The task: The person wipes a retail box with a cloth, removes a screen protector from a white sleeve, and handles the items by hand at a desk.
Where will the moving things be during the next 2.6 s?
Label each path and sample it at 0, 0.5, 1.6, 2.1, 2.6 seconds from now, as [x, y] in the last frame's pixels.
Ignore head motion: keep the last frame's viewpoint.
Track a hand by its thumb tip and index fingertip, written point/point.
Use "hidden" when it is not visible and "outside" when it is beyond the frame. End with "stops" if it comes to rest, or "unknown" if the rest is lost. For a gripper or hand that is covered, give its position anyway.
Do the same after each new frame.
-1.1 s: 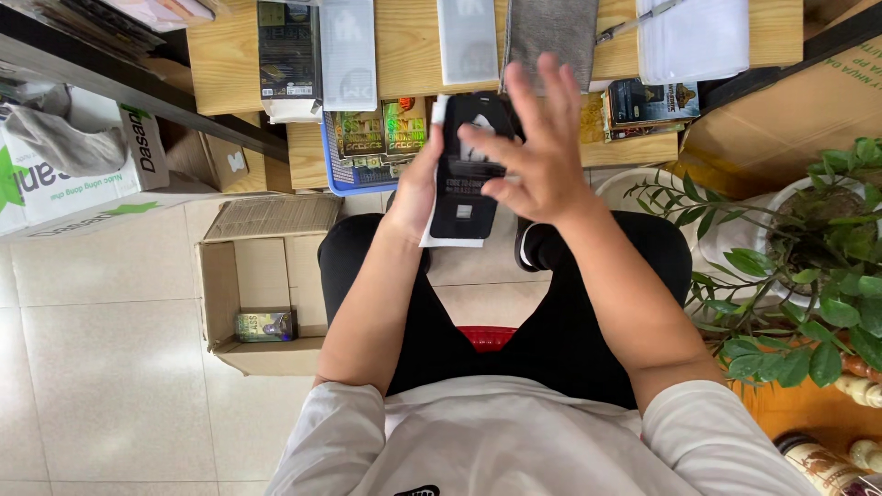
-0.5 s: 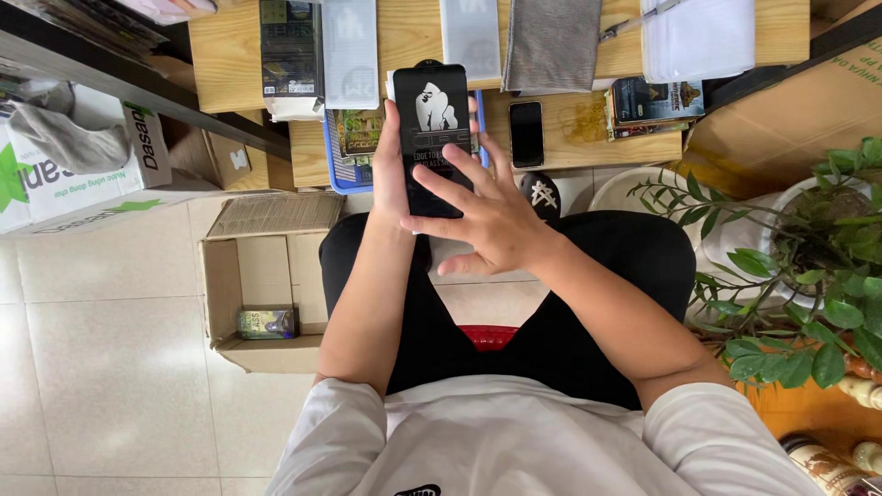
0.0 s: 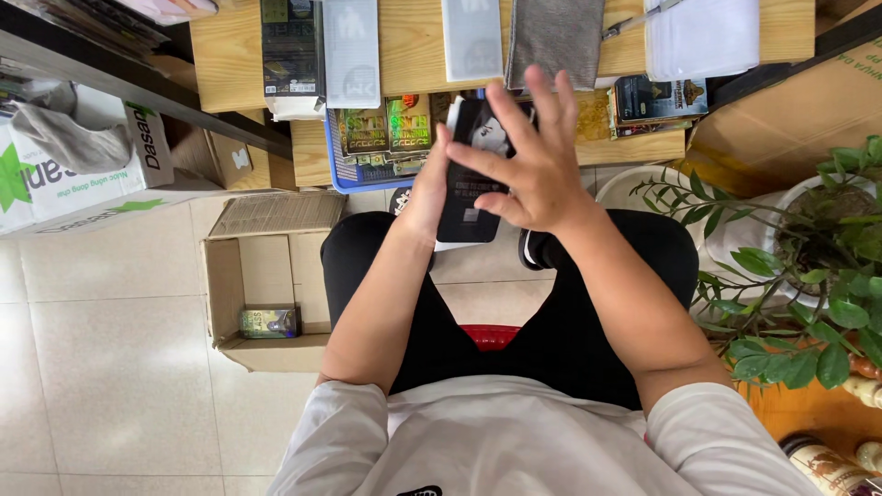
black screen protector with white sleeve: [473, 172] [485, 180] [448, 146] [431, 133] [417, 126]
left hand: [442, 127]/[504, 132] [467, 141]/[513, 129] [406, 105]/[466, 102] [380, 96]/[462, 87] [357, 90]/[388, 50]
right hand: [481, 207]/[452, 146] [493, 198]/[480, 115] [498, 214]/[474, 134] [505, 220]/[461, 162] [503, 237]/[464, 181]

